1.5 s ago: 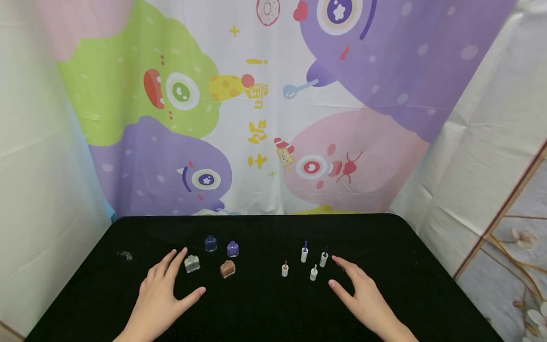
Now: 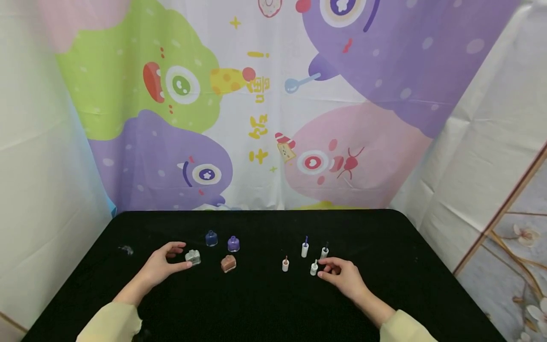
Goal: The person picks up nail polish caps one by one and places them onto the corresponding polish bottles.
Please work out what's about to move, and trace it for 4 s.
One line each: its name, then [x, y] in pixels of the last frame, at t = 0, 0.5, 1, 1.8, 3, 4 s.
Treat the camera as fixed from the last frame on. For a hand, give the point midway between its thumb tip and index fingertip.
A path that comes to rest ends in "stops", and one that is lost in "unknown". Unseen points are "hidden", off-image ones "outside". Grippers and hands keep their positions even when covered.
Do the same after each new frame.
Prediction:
silver nail polish bottle: [193, 257] [193, 257] [193, 257] [193, 257] [194, 246] [196, 240]
white nail polish cap with silver brush: [314, 269] [314, 269] [314, 269] [315, 268] [321, 264] [325, 253]
left hand: [191, 249] [194, 253] [194, 254] [194, 253] [196, 241] [198, 235]
right hand: [314, 263] [311, 263] [310, 264] [310, 264] [315, 261] [319, 249]

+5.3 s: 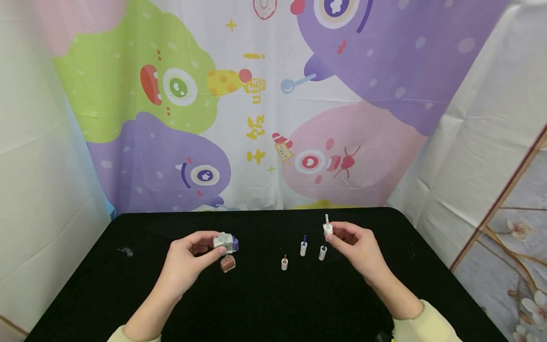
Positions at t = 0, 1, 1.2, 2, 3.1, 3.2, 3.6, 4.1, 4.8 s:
silver nail polish bottle: [224, 242] [253, 242] [258, 242] [269, 246] [274, 249] [274, 249] [275, 252] stops
white nail polish cap with silver brush: [328, 231] [323, 223] [321, 220] [314, 214] [303, 220] [303, 221] [300, 223] [297, 227] [294, 232]
left hand: [224, 239] [252, 238] [257, 237] [266, 241] [271, 245] [272, 245] [273, 248] stops
right hand: [322, 229] [319, 222] [317, 221] [311, 213] [296, 218] [296, 219] [293, 220] [290, 226] [287, 231]

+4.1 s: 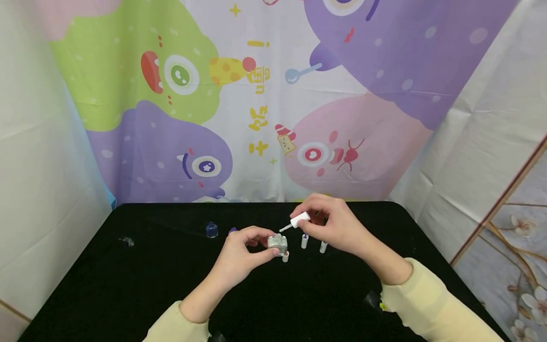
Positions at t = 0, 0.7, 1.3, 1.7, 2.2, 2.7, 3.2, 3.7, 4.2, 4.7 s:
silver nail polish bottle: [278, 244] [279, 247] [279, 250] [280, 251] [280, 250] [280, 249] [280, 250] [279, 252] stops
white nail polish cap with silver brush: [300, 219] [297, 225] [294, 230] [291, 233] [288, 233] [286, 234] stops
right hand: [292, 218] [289, 223] [287, 229] [285, 232] [281, 230] [280, 231] [277, 234] stops

